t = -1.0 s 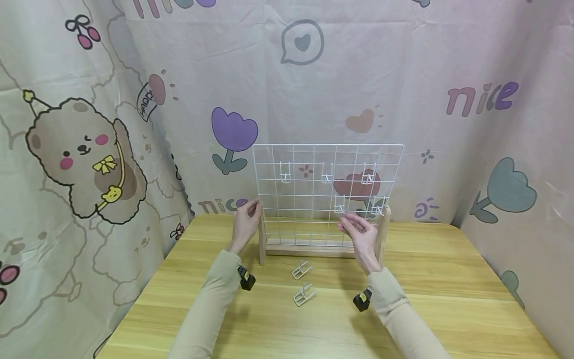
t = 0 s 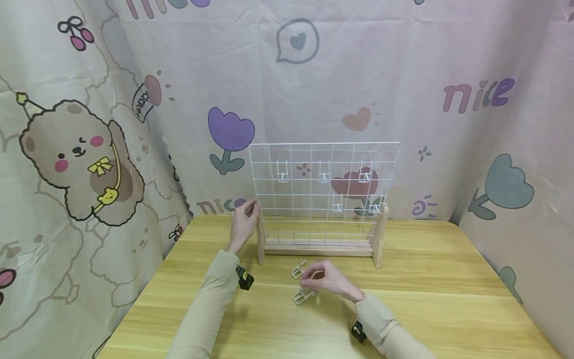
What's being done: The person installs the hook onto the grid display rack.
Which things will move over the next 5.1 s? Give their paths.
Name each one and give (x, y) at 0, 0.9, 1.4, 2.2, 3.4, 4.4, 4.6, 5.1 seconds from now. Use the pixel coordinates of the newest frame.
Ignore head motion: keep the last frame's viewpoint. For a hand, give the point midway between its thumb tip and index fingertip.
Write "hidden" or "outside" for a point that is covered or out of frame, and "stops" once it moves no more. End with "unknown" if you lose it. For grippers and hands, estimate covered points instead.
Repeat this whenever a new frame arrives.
white wire hook: (303, 294) (304, 295) (320, 288) (325, 285) stops
right hand: (296, 287) (298, 291) (317, 283) (323, 287) (325, 291) stops

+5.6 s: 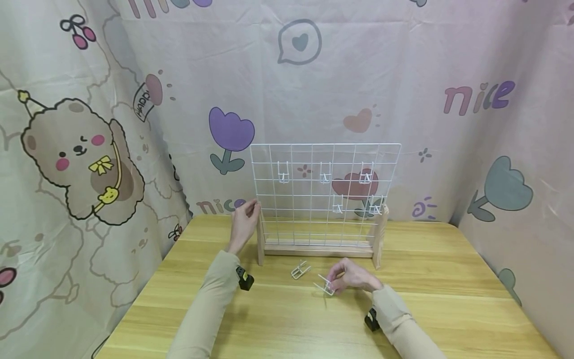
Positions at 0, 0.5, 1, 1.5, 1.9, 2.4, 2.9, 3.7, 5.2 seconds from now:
white wire hook: (326, 285) (321, 277) (317, 266) (313, 254) (310, 239) (305, 225) (303, 210) (302, 202) (300, 207)
right hand: (324, 292) (319, 284) (314, 273) (309, 259) (306, 243) (301, 227) (299, 214) (296, 204) (295, 212)

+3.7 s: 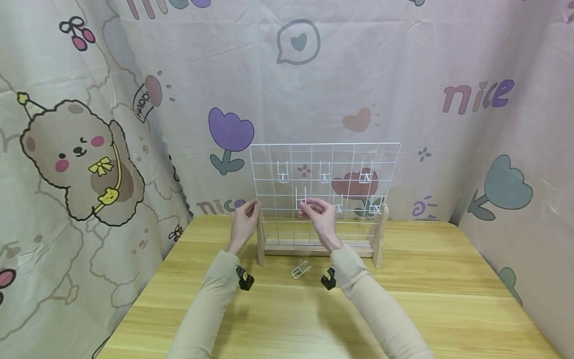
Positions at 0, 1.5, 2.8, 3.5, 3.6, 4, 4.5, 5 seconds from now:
white wire hook: (301, 269) (301, 269) (302, 271) (332, 277) stops
right hand: (296, 204) (294, 212) (295, 269) (327, 276) (328, 276) (330, 279) (330, 281) (331, 284)

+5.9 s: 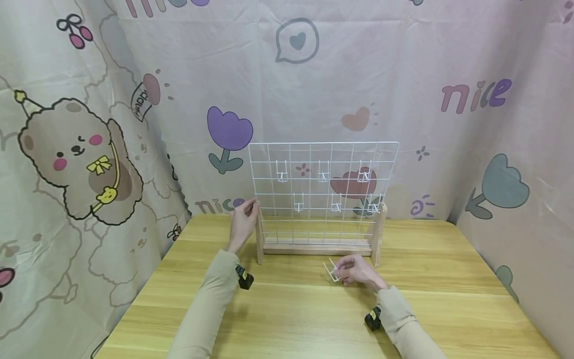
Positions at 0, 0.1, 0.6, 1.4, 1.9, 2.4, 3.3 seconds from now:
white wire hook: (333, 271) (335, 266) (342, 248) (352, 234) (353, 230) (352, 232) hidden
right hand: (330, 276) (331, 271) (339, 250) (348, 236) stops

